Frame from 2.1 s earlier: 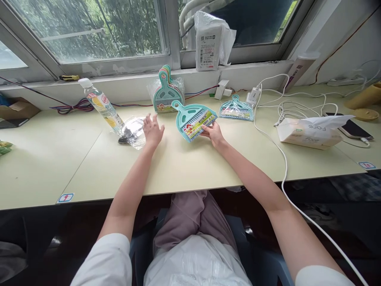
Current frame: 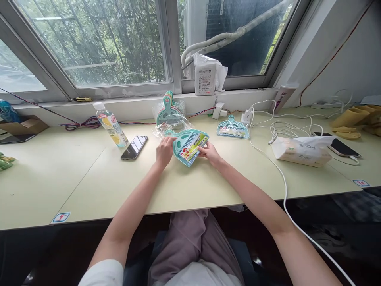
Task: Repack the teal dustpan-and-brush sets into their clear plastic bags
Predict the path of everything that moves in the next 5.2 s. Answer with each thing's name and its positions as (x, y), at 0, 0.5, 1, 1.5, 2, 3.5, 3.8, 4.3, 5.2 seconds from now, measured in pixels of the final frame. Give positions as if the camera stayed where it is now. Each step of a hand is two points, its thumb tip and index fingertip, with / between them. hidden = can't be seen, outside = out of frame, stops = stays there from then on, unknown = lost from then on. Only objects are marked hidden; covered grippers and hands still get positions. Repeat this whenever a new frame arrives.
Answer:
teal dustpan-and-brush set: (188, 145) (190, 144) (189, 140) (193, 135) (190, 139) (181, 144) (192, 134) stops
colorful paper label card: (194, 149) (195, 148) (195, 146) (199, 143) (197, 145) (189, 150) (197, 141) stops
clear plastic bag: (174, 130) (175, 128) (176, 126) (183, 130) (178, 130) (178, 131) (189, 129) (192, 130) (191, 132)
left hand: (172, 143)/(177, 139) (176, 144)/(179, 135) (171, 137)/(172, 133) (187, 146)/(189, 142) (171, 137)/(178, 136) (168, 137)/(185, 137) (179, 139)/(186, 137) (192, 148)/(189, 141) (189, 148)/(185, 139)

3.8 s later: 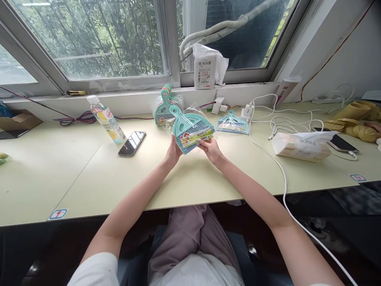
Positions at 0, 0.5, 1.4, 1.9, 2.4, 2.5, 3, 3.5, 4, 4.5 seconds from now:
teal dustpan-and-brush set: (191, 130) (193, 129) (190, 129) (184, 131) (186, 139) (187, 141) (188, 139) (189, 136) (183, 140) (187, 138)
colorful paper label card: (196, 137) (197, 137) (196, 137) (187, 137) (186, 142) (188, 144) (189, 144) (191, 142) (183, 145) (185, 145)
clear plastic bag: (188, 123) (191, 125) (190, 127) (184, 132) (186, 139) (187, 141) (188, 139) (189, 136) (183, 140) (187, 138)
left hand: (178, 134)/(185, 132) (191, 144)/(188, 137) (188, 144)/(183, 134) (178, 142)/(179, 138) (175, 138)/(179, 138) (176, 139)/(180, 138) (179, 147)/(180, 139) (181, 146)/(180, 134) (177, 142)/(179, 139) (183, 144)/(183, 141)
right hand: (198, 139)/(200, 136) (199, 139)/(201, 136) (200, 138)/(199, 138) (206, 140)/(200, 128) (202, 139)/(199, 141) (202, 138)/(201, 143) (203, 136)/(202, 141) (203, 135)/(202, 133) (191, 151)/(188, 143) (192, 145)/(189, 148)

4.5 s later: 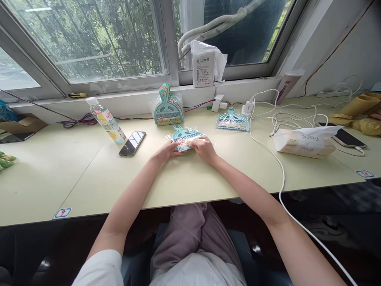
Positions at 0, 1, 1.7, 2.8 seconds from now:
left hand: (181, 143)/(182, 140) (186, 142)/(176, 131) (175, 138)/(177, 143) (179, 143)/(176, 141)
right hand: (191, 144)/(188, 147) (191, 142)/(193, 145) (198, 139)/(197, 139) (201, 141)/(202, 135)

